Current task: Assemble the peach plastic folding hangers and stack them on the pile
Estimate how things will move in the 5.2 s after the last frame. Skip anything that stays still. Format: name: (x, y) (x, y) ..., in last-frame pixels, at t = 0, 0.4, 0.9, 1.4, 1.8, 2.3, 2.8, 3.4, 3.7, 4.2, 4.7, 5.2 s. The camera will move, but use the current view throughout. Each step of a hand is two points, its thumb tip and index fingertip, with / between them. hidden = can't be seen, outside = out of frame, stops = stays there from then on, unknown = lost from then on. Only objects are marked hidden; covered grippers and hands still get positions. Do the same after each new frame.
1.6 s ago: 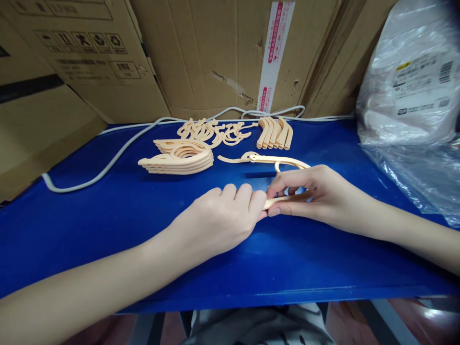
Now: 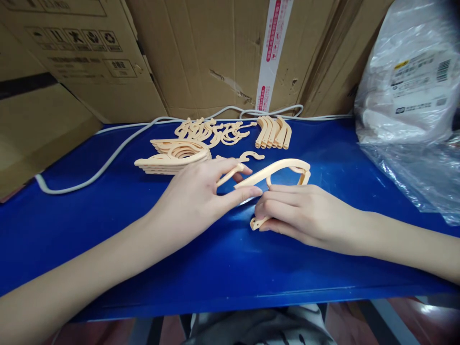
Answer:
peach folding hanger body: (284, 176) (283, 176) (286, 177) (282, 174) (283, 175) (286, 168) (285, 165) (284, 167) (284, 170) (282, 177) (283, 177) (284, 173)
peach hanger hook arm: (230, 174) (226, 171) (229, 173) (232, 180) (233, 182) (228, 175) (246, 189) (243, 198) (245, 200) stops
left hand: (260, 187)/(252, 177) (250, 174)/(245, 186) (250, 173)/(238, 195) (249, 180)/(249, 180) (249, 182)/(245, 183) (246, 181)/(236, 177) (252, 186)/(240, 206) (259, 206)/(235, 209) (250, 207)/(229, 206) (251, 204)/(229, 208) (251, 204)/(233, 207) (248, 204)/(234, 207)
right hand: (261, 225)/(263, 226) (262, 234)/(259, 221) (270, 229)/(253, 219) (264, 216)/(249, 207) (264, 217)/(251, 204) (268, 201)/(262, 195) (270, 199)/(265, 192) (268, 204)/(266, 199) (268, 204)/(263, 198) (268, 208)/(268, 208) (268, 208)/(273, 209) (268, 204)/(268, 203)

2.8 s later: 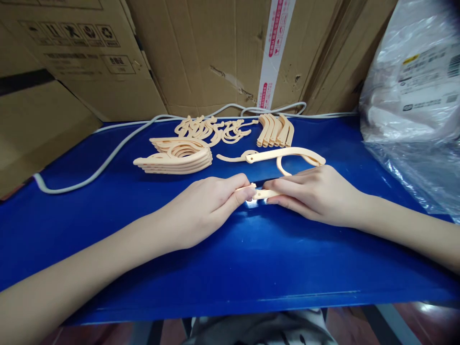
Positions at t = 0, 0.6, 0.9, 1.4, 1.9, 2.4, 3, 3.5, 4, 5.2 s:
peach folding hanger body: (289, 165) (288, 167) (288, 170) (286, 177) (287, 177) (288, 173) (288, 174) (288, 173) (281, 173) (274, 186)
peach hanger hook arm: (248, 190) (245, 199) (247, 201) (247, 202) (246, 203) (246, 204) (244, 207) (244, 209) hidden (235, 208)
left hand: (255, 187)/(242, 207) (261, 208)/(236, 211) (253, 209)/(231, 207) (253, 206)/(231, 209) (254, 206)/(234, 209) (250, 206)/(235, 209) (250, 208)/(234, 213) (250, 206)/(236, 214) (252, 199)/(239, 219) (247, 213)/(231, 214)
right hand: (273, 200)/(268, 193) (271, 206)/(269, 200) (271, 206)/(266, 199) (271, 210)/(271, 210) (271, 210)/(276, 211) (271, 206)/(270, 205) (270, 209)/(271, 207) (270, 209)/(274, 206) (269, 211)/(264, 201) (283, 178)/(275, 180)

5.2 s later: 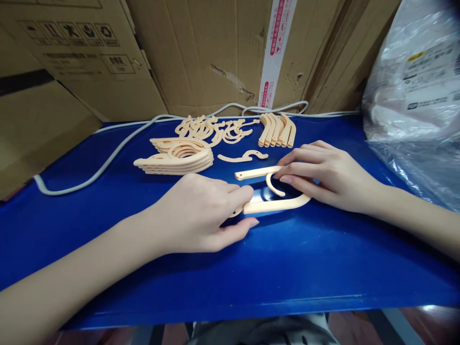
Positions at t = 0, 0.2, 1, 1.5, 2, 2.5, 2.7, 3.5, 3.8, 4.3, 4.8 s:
peach folding hanger body: (277, 188) (280, 191) (279, 190) (279, 190) (279, 188) (279, 187) (278, 187) (276, 185) (274, 184) (265, 192) (247, 208)
peach hanger hook arm: (237, 210) (241, 221) (247, 192) (260, 193) (259, 193) (264, 194) (263, 196) hidden hidden (244, 190) (231, 196)
left hand: (250, 216)/(233, 217) (236, 215)/(241, 219) (240, 200)/(254, 206) (240, 201)/(265, 206) (255, 224)/(260, 208) (253, 214)/(259, 204) (253, 215)/(262, 200) (253, 212)/(254, 209) (250, 203)/(255, 202) (233, 191)/(221, 204) (241, 195)/(231, 190)
right hand: (286, 179)/(278, 181) (285, 178)/(278, 180) (285, 173)/(278, 173) (287, 171)/(279, 173) (285, 172)/(278, 173) (284, 172)/(276, 173) (284, 173)/(276, 173) (283, 175)/(273, 175) (281, 178)/(270, 176) (280, 187)/(268, 188) (274, 222)/(257, 209)

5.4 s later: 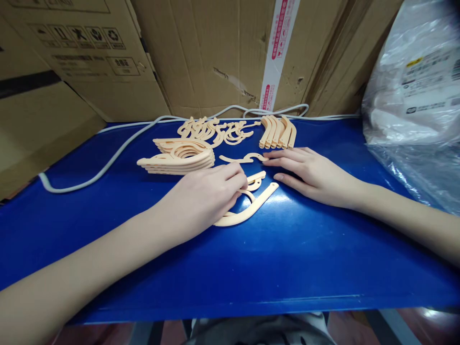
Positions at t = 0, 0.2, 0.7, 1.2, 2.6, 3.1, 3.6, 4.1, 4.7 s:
peach folding hanger body: (243, 201) (243, 200) (241, 200) (241, 197) (241, 196) (249, 192) stops
peach hanger hook arm: (245, 159) (253, 166) (256, 166) (262, 167) (300, 194) (297, 191) (300, 180) (300, 179) (280, 178)
left hand: (239, 189)/(241, 192) (236, 191)/(235, 191) (231, 193)/(240, 191) (231, 190)/(235, 190) (237, 183)/(241, 182) (262, 213)/(252, 207) (255, 203)/(242, 207) (256, 200)/(246, 206) (257, 202)/(243, 208)
right hand: (276, 176)/(262, 166) (280, 172)/(269, 171) (284, 181)/(276, 181) (294, 174)/(273, 181) (303, 202)/(301, 200) (294, 193)/(299, 194) (292, 174)/(289, 183) (281, 191)/(288, 180) (281, 182)/(276, 185)

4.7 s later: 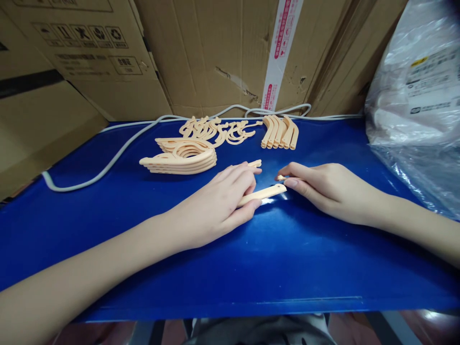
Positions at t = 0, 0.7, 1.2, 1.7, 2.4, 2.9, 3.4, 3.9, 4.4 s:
peach folding hanger body: (250, 191) (255, 186) (258, 187) (259, 188) (257, 188) (258, 189) (258, 191) (258, 193) (250, 214)
peach hanger hook arm: (284, 178) (294, 182) (288, 188) (291, 190) (294, 187) (296, 192) (299, 195) (300, 198) (327, 245)
left hand: (261, 202)/(246, 208) (260, 198)/(261, 199) (261, 200)/(260, 205) (261, 200)/(259, 205) (263, 201)/(261, 203) (262, 202)/(259, 205) (261, 204)/(258, 206) (262, 205)/(257, 209) (251, 194)/(262, 180)
right hand: (284, 182)/(279, 185) (282, 188)/(283, 195) (284, 193)/(288, 193) (284, 193)/(279, 187) (279, 192)/(290, 201) (284, 194)/(280, 194) (284, 196)/(281, 191) (286, 200)/(284, 195) (301, 279)/(300, 235)

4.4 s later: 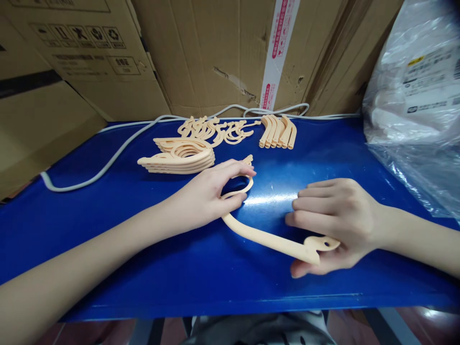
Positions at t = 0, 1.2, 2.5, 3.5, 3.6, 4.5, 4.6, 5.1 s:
peach folding hanger body: (246, 213) (245, 212) (244, 203) (250, 199) (250, 200) (262, 206) (260, 203) (257, 195)
peach hanger hook arm: (321, 243) (276, 220) (264, 216) (260, 196) (260, 196) (269, 195) (267, 192) (257, 181)
left hand: (246, 193)/(258, 179) (243, 192)/(253, 178) (242, 189)/(252, 182) (227, 180)/(253, 181) (223, 183)/(255, 180) (234, 203)/(264, 175) (236, 205)/(262, 173) (251, 215)/(256, 170)
right hand: (294, 277)/(295, 234) (288, 253)/(266, 230) (276, 239)/(261, 225) (281, 192)/(266, 191) (281, 192)/(265, 187) (278, 198)/(266, 185) (275, 221)/(260, 186) (276, 215)/(259, 182)

